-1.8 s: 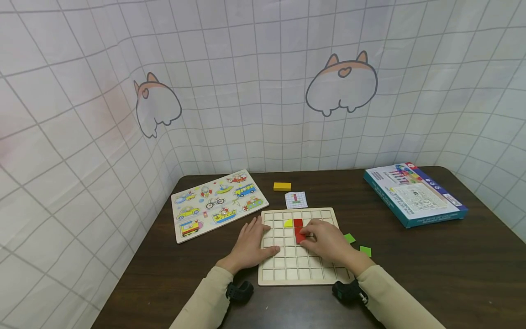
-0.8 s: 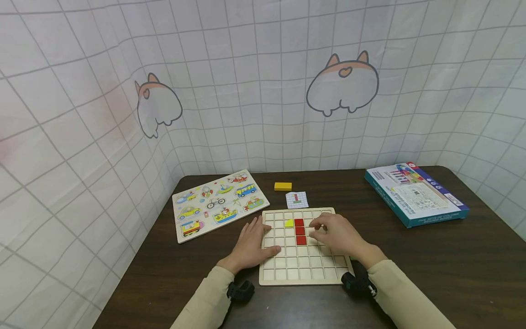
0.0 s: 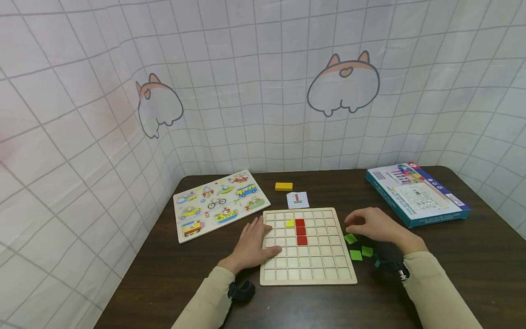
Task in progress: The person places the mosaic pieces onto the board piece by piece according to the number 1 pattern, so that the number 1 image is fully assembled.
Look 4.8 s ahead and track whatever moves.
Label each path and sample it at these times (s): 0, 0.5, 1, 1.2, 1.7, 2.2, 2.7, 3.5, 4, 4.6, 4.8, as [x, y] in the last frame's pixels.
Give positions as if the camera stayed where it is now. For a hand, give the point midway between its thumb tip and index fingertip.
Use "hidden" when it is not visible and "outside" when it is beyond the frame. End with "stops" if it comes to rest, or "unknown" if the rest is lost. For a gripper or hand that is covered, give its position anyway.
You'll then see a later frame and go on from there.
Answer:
green square tile: [351, 239] [350, 238] [349, 232] [349, 229] [347, 224] [341, 225] [329, 228] [318, 231] [309, 237] [295, 247] [293, 248]
right hand: [341, 224] [345, 235] [345, 230] [345, 228] [343, 223] [337, 223] [325, 226] [314, 231] [305, 236] [293, 246] [291, 246]

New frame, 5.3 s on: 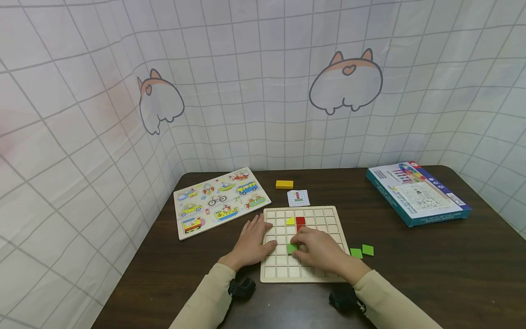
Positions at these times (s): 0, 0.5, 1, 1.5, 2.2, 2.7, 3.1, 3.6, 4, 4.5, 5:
green square tile: [368, 249] [368, 249] [368, 249] [368, 249] [368, 249] [368, 249] [368, 249] [368, 249] [367, 249] [366, 246] [363, 236]
right hand: [289, 247] [290, 247] [290, 245] [290, 246] [293, 243] [315, 225] [338, 218] [352, 234] [363, 243] [363, 242] [359, 234]

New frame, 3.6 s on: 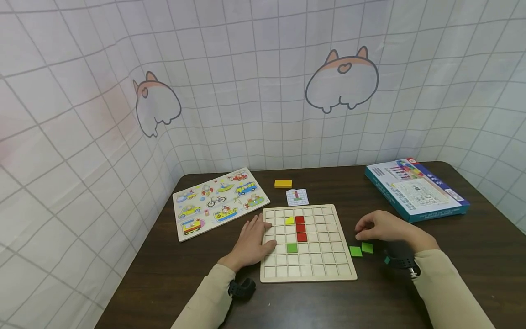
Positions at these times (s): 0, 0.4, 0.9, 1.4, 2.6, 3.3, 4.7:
green square tile: [367, 248] [367, 247] [365, 244] [362, 234] [339, 227] [318, 239] [304, 246]
right hand: [351, 232] [362, 241] [362, 240] [358, 232] [335, 225] [315, 236] [301, 243]

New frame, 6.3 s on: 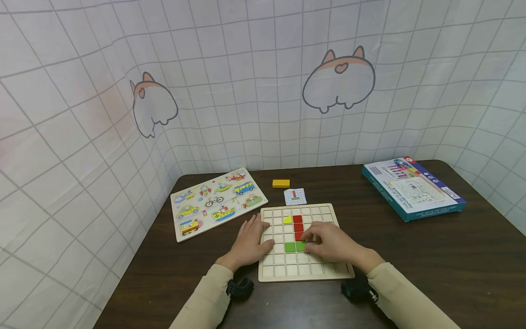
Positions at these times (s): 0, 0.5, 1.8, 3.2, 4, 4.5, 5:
green square tile: [353, 251] [353, 251] [353, 249] [329, 236] [314, 243] stops
right hand: [300, 241] [313, 231] [349, 246] [326, 234] [312, 241] stops

